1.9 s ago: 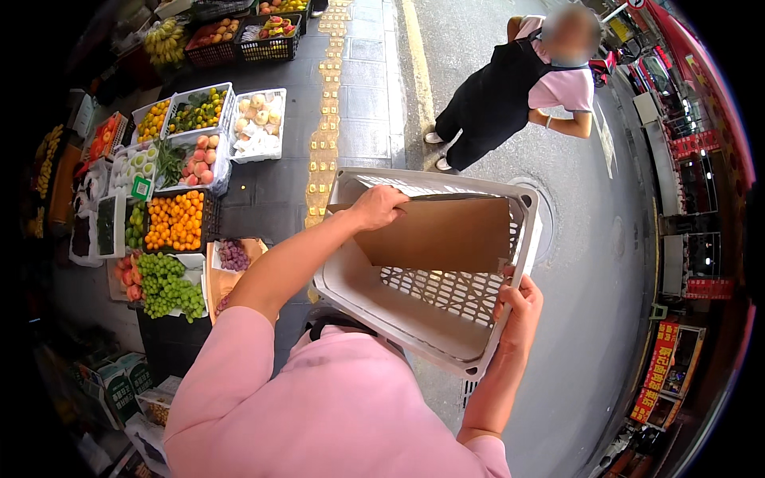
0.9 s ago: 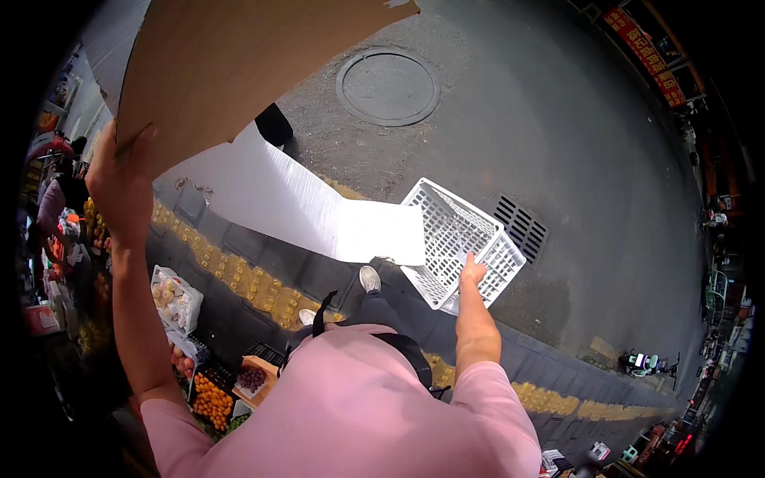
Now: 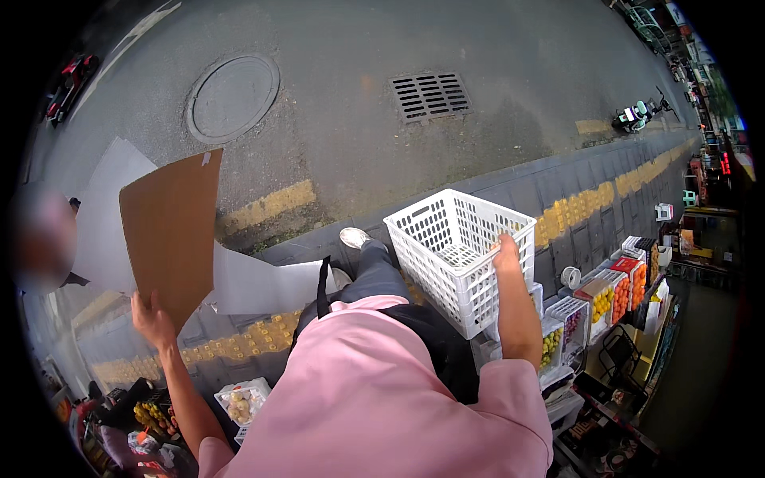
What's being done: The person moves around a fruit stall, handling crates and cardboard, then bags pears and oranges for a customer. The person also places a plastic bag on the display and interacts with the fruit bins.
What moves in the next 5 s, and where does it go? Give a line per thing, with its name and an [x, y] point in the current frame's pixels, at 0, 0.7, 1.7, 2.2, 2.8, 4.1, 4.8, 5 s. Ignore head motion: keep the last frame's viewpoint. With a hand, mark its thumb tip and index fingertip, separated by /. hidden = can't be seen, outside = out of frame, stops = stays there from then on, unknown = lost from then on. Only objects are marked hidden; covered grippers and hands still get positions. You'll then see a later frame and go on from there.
white plastic lattice crate: [459, 257] [448, 247] [440, 226] [435, 228] [435, 228] hidden hidden hidden
brown cardboard sheet: [171, 233] [189, 274] [225, 291] [167, 359] outside [105, 408] [78, 391] [68, 386]
white corrugated liner sheet: [227, 275] [241, 297] [277, 291] [231, 313] [184, 423] [79, 377] [77, 380] [69, 374]
left hand: [153, 294]/[147, 289] [173, 345]/[161, 339] [228, 356]/[216, 356] [202, 435]/[189, 435] unknown
right hand: [500, 237]/[499, 237] [475, 248]/[472, 250] [415, 209]/[417, 210] [377, 270]/[377, 272] [250, 346]/[254, 362] [69, 400]/[67, 396] [71, 391]/[75, 387] [65, 387]/[70, 383]

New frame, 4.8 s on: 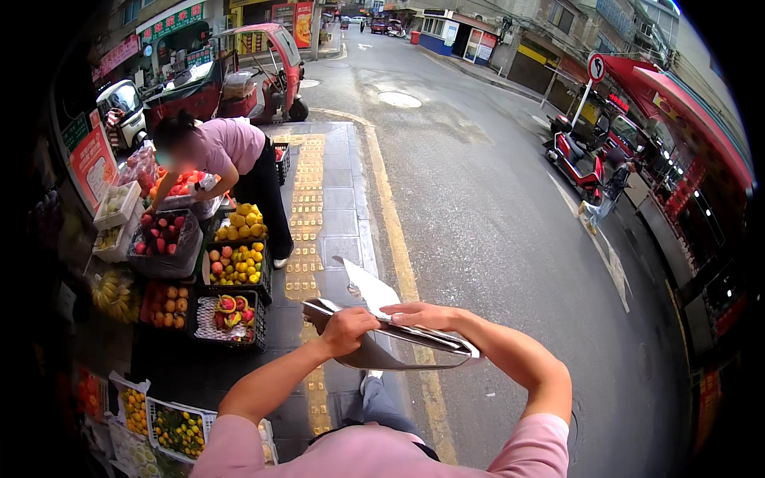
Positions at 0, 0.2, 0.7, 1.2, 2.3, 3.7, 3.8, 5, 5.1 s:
brown cardboard sheet: [382, 329] [383, 250] [326, 117] [316, 112] [292, 70] [220, 80] [218, 79] [231, 118] [230, 120]
white corrugated liner sheet: [400, 335] [403, 241] [354, 109] [337, 103] [304, 63] [230, 68] [229, 68] [228, 86] [228, 85]
left hand: [364, 329]/[378, 325] [366, 250]/[383, 243] [331, 134]/[329, 130] [319, 121]/[321, 121] [295, 72]/[293, 75] [233, 74]/[233, 78] [232, 72]/[232, 75] [232, 107]/[232, 110] [229, 110]/[230, 112]
right hand: [396, 313]/[386, 308] [386, 234]/[381, 244] [411, 101]/[398, 113] [363, 103]/[356, 112] [318, 72]/[318, 72] [230, 75]/[228, 78] [229, 76]/[226, 79] [232, 84]/[232, 88] [233, 83]/[232, 87]

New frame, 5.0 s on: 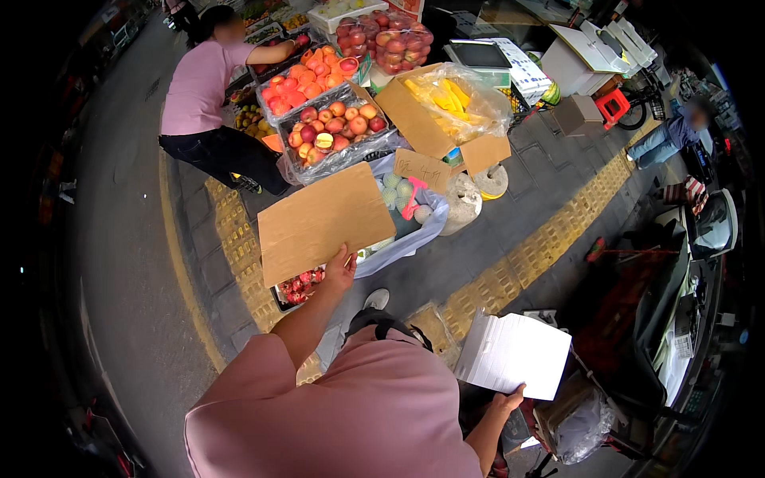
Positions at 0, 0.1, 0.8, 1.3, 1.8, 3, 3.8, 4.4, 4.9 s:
brown cardboard sheet: [325, 223] [337, 226] [355, 232] [397, 173] stops
white corrugated liner sheet: [516, 355] [516, 356] [529, 368] [537, 302] [564, 214] [441, 114] [455, 92] stops
left hand: [344, 243]/[345, 245] [360, 245]/[361, 248] [384, 257]/[389, 263] [460, 273]/[452, 263] [537, 224]/[534, 217] [441, 124]/[428, 130] [534, 118]/[533, 106] [547, 102]/[544, 102] [544, 113]/[544, 117]
right hand: [526, 382]/[521, 374] [526, 384]/[520, 376] [539, 403]/[537, 395] [541, 339]/[543, 334] [597, 251]/[594, 242] [580, 240]/[575, 244] [579, 182]/[577, 186] [590, 139]/[588, 143] [566, 98]/[565, 101]

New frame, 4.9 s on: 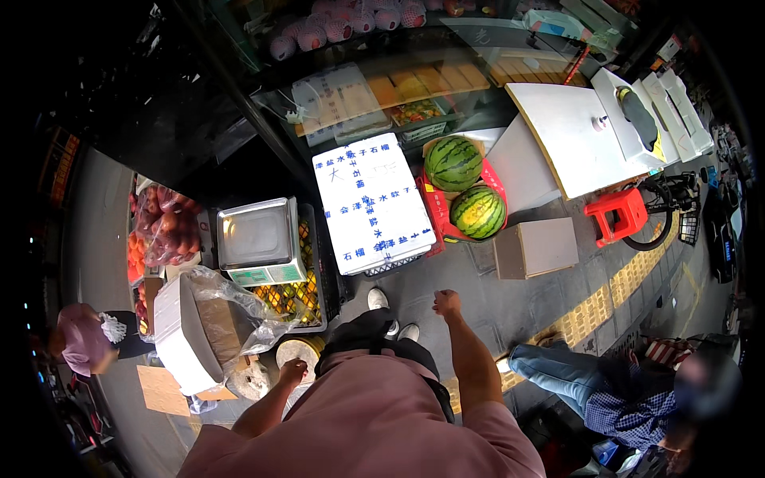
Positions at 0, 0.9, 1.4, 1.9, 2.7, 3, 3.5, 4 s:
white foam lid with blue lettering: [372, 201] [369, 170] [454, 164] [479, 176] [481, 184] [481, 184] [481, 184] hidden
white foam box: [387, 261] [387, 261] [387, 261] [387, 261] [387, 261] [370, 214] [371, 211] [430, 178]
left hand: [305, 363]/[308, 365] [357, 350]/[352, 352] [367, 329]/[366, 332] [380, 334]/[379, 338] [394, 361]/[393, 365] [428, 369]/[431, 371] [437, 385]/[440, 386] [438, 394]/[444, 392]
right hand: [435, 293]/[436, 295] [419, 221]/[425, 221] [518, 203]/[513, 202] [530, 203]/[530, 207] [445, 228]/[448, 219] [426, 243]/[423, 240] [428, 247]/[429, 246] [478, 238]/[479, 234]

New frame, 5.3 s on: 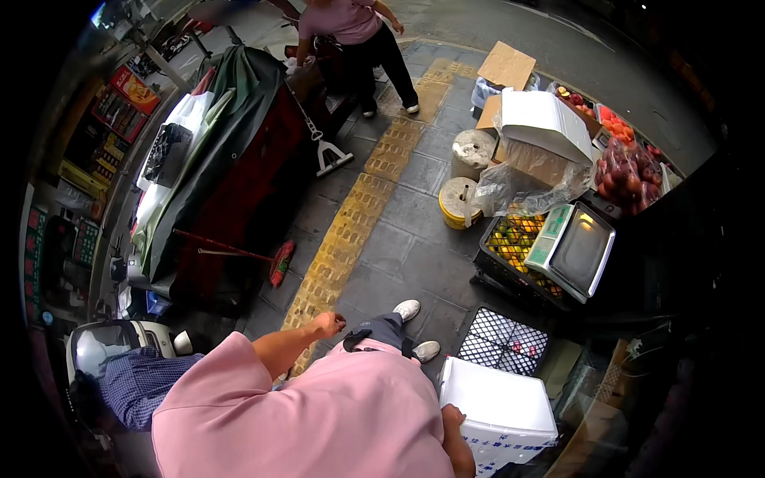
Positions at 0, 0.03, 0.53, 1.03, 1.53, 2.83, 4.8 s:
left hand: [339, 328]/[339, 329] [340, 326]/[340, 327] [340, 322]/[341, 322] [333, 280]/[336, 282] [324, 256]/[326, 259] [300, 147]/[301, 148] [369, 30]/[369, 32]
right hand: [438, 410]/[446, 412] [440, 410]/[446, 410] [436, 330]/[438, 330] [415, 258]/[417, 260] [410, 204]/[413, 206] [409, 138]/[416, 144] [414, 57]/[416, 60]

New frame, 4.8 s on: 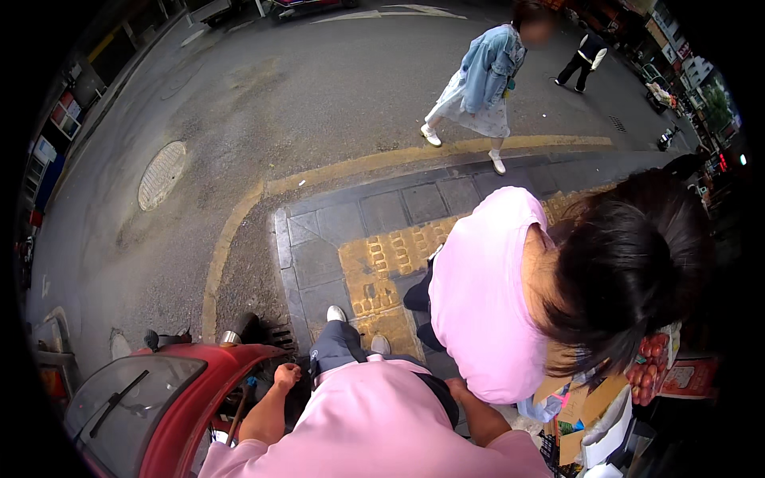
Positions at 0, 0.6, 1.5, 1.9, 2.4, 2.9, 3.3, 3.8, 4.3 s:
left hand: [299, 369]/[302, 370] [309, 173]/[309, 176] [401, 107]/[399, 110] [446, 97]/[445, 100] [486, 84]/[483, 86] [562, 96]/[560, 98] [592, 109]/[590, 110] [630, 139]/[629, 136] [680, 200]/[680, 202]
right hand: [441, 391]/[444, 390] [388, 330]/[387, 333] [408, 224]/[400, 231] [443, 184]/[437, 192] [540, 137]/[536, 141] [589, 141]/[585, 142] [609, 163]/[606, 164] [627, 190]/[625, 189] [647, 211]/[646, 212]

